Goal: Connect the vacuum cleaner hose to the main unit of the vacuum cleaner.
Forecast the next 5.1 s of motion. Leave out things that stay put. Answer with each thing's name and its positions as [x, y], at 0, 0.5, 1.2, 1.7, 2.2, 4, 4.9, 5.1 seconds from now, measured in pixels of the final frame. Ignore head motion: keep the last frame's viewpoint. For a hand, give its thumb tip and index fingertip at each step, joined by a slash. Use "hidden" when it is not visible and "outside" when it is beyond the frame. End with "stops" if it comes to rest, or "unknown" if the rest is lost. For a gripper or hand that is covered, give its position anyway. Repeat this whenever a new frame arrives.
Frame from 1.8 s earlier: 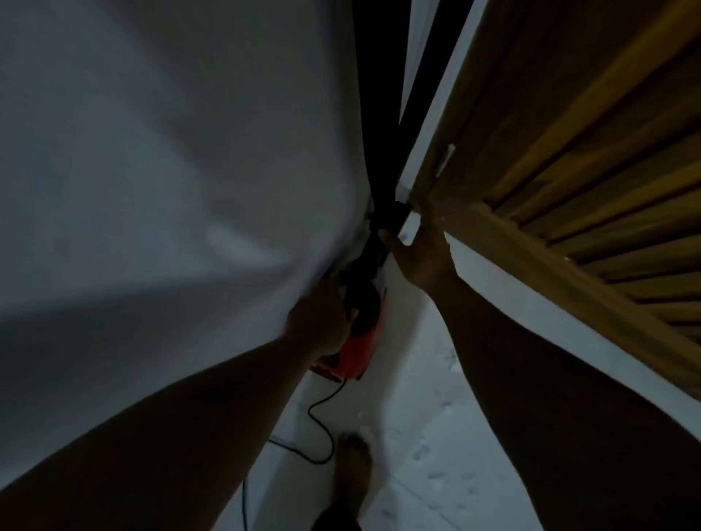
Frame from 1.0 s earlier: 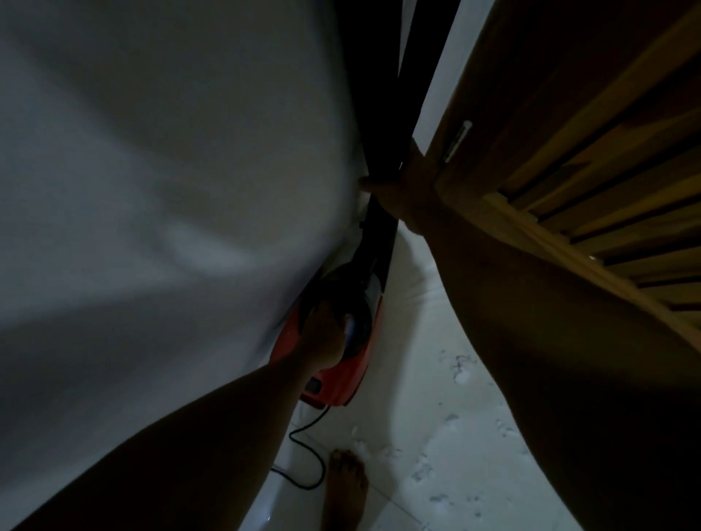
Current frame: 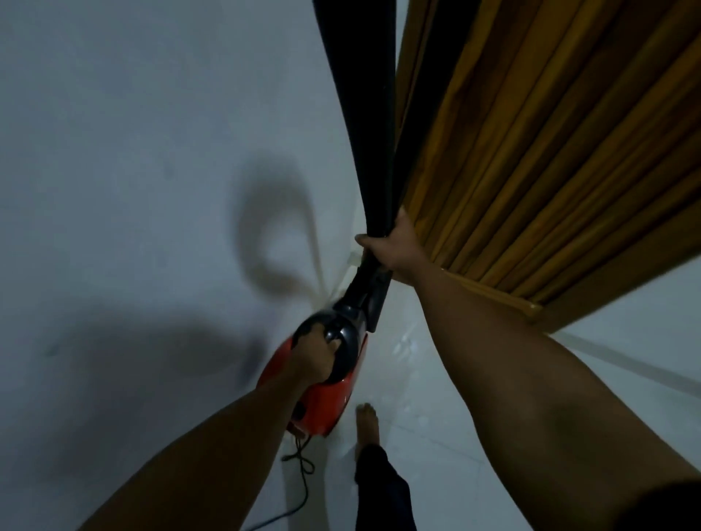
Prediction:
red and black vacuum cleaner body: [318, 372] [300, 495] outside outside outside outside outside outside
black vacuum hose with wand and floor nozzle: [392, 197] [445, 287] outside outside hidden outside outside outside
left hand: [336, 335]/[327, 324] [322, 477]/[309, 444] outside outside outside outside outside outside
right hand: [355, 237]/[379, 203] [377, 358]/[418, 308] outside outside unknown

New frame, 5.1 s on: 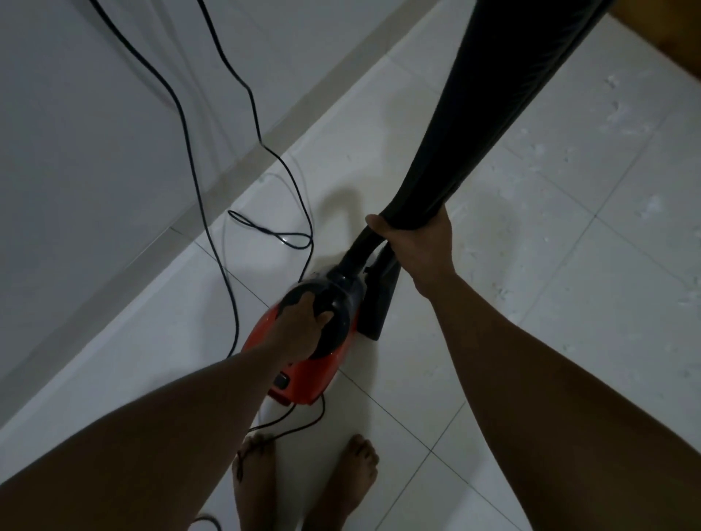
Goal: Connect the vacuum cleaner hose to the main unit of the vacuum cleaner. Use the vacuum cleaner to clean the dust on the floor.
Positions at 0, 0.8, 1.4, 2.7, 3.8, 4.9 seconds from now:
red and black vacuum cleaner body: [307, 339] [329, 329] [321, 341] stops
black vacuum hose with wand and floor nozzle: [436, 181] [459, 223] [453, 230] [538, 90] hidden hidden
left hand: [328, 307]/[318, 296] [360, 316]/[352, 285] [297, 372]/[329, 310] [403, 239]/[367, 196] unknown
right hand: [367, 219]/[405, 201] [425, 229]/[431, 232] [426, 227]/[431, 232] [478, 124]/[491, 127] unknown

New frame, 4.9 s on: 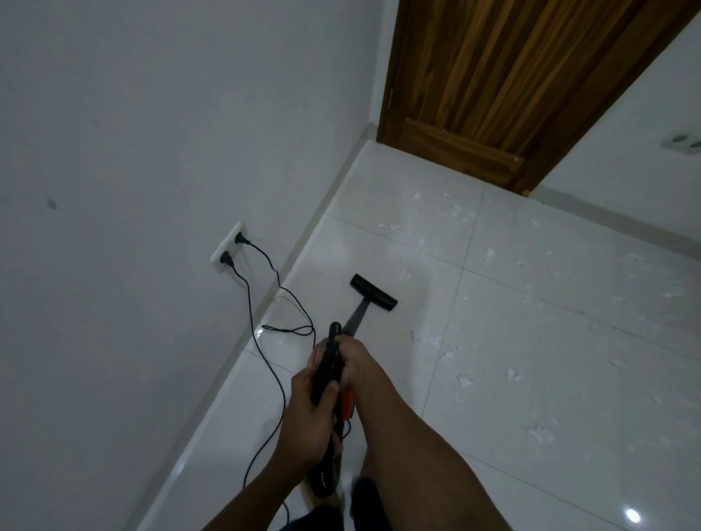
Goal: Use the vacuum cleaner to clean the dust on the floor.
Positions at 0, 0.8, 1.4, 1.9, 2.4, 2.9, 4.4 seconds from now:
black vacuum hose with wand and floor nozzle: [342, 342] [340, 348] [343, 332] [369, 275] [385, 234] [389, 215] [434, 159]
left hand: [333, 380]/[328, 364] [332, 404]/[327, 388] [324, 383]/[330, 358] [354, 301]/[357, 291] [381, 253]/[380, 248] [383, 229]/[383, 224] [436, 165]/[433, 165]
right hand: [329, 342]/[325, 343] [332, 362]/[342, 347] [339, 341]/[338, 337] [361, 285]/[370, 280] [375, 250]/[381, 244] [379, 228]/[388, 225] [426, 171]/[422, 178]

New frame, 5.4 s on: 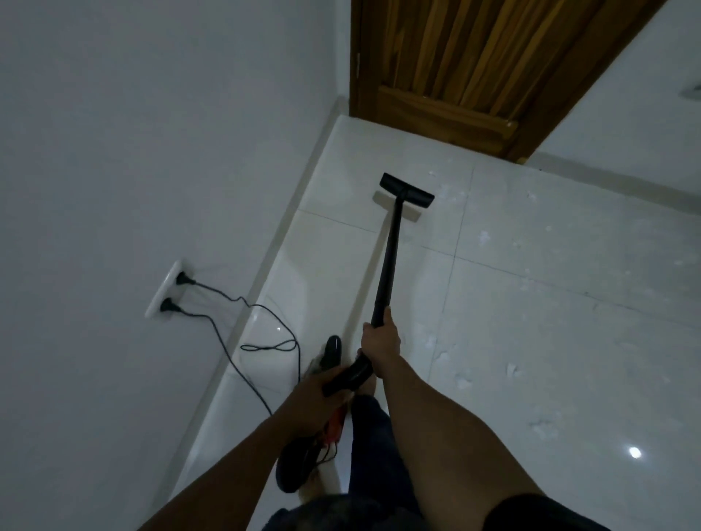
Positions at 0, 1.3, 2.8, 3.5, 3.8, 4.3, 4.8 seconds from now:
black vacuum hose with wand and floor nozzle: [379, 317] outside outside [376, 475] [386, 472] [394, 468] [421, 388]
left hand: [349, 387]/[356, 363] outside outside outside outside outside/[355, 526] [392, 473]/[405, 459]
right hand: [367, 325]/[389, 306] outside outside [363, 483]/[375, 462] [376, 479]/[392, 453] [383, 476]/[396, 450] [412, 396]/[417, 385]

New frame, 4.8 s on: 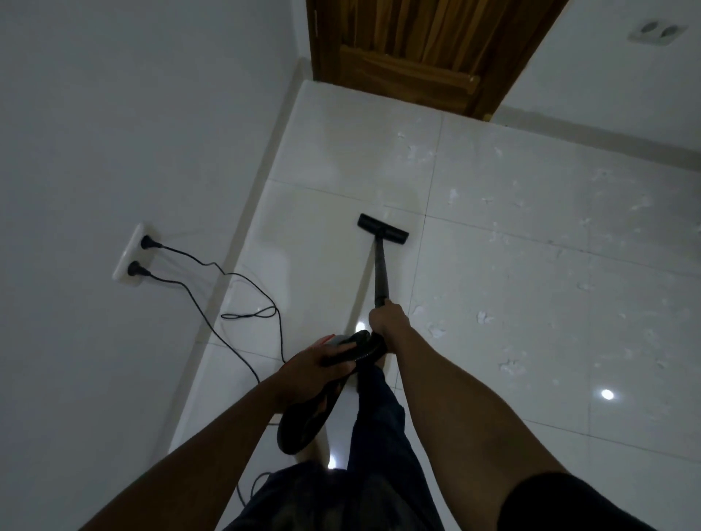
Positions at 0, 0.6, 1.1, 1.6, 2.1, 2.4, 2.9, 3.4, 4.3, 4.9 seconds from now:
black vacuum hose with wand and floor nozzle: [381, 301] [414, 219] [435, 199] [442, 167] [442, 149] [440, 138] [440, 140] [441, 148] [407, 371] [401, 507]
left hand: [354, 361]/[364, 347] [405, 259]/[401, 246] [428, 234]/[416, 226] [438, 194]/[425, 190] [443, 177]/[427, 174] [441, 161]/[429, 158] [432, 168]/[422, 164] [432, 181]/[421, 175] [349, 431]/[362, 411] outside
right hand: [377, 316]/[382, 310] [406, 237]/[411, 227] [423, 218]/[432, 206] [431, 186]/[438, 180] [434, 165]/[441, 158] [435, 154]/[440, 149] [432, 157]/[440, 148] [433, 164]/[443, 153] [395, 382]/[416, 360] [394, 510]/[398, 496]

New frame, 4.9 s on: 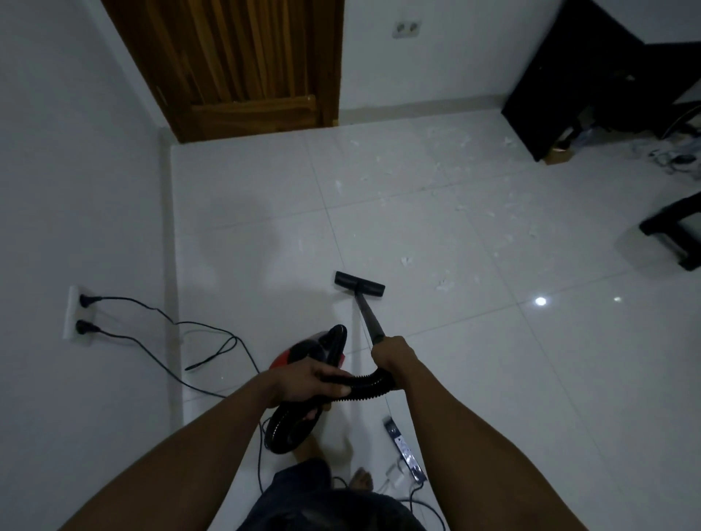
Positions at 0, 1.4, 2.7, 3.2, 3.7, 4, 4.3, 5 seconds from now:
black vacuum hose with wand and floor nozzle: [379, 339] [433, 339] [467, 238] [448, 218] [404, 180] [390, 160] [372, 141] [331, 96]
left hand: [347, 390]/[356, 377] [432, 391]/[428, 385] [496, 271]/[486, 274] [476, 242]/[469, 248] [418, 203]/[417, 205] [401, 181]/[397, 185] [379, 157]/[376, 163] [338, 109]/[334, 114]
right hand: [379, 352]/[381, 351] [433, 352]/[433, 349] [467, 255]/[460, 252] [445, 235]/[441, 236] [401, 197]/[401, 198] [389, 177]/[389, 177] [372, 158]/[372, 158] [331, 111]/[332, 108]

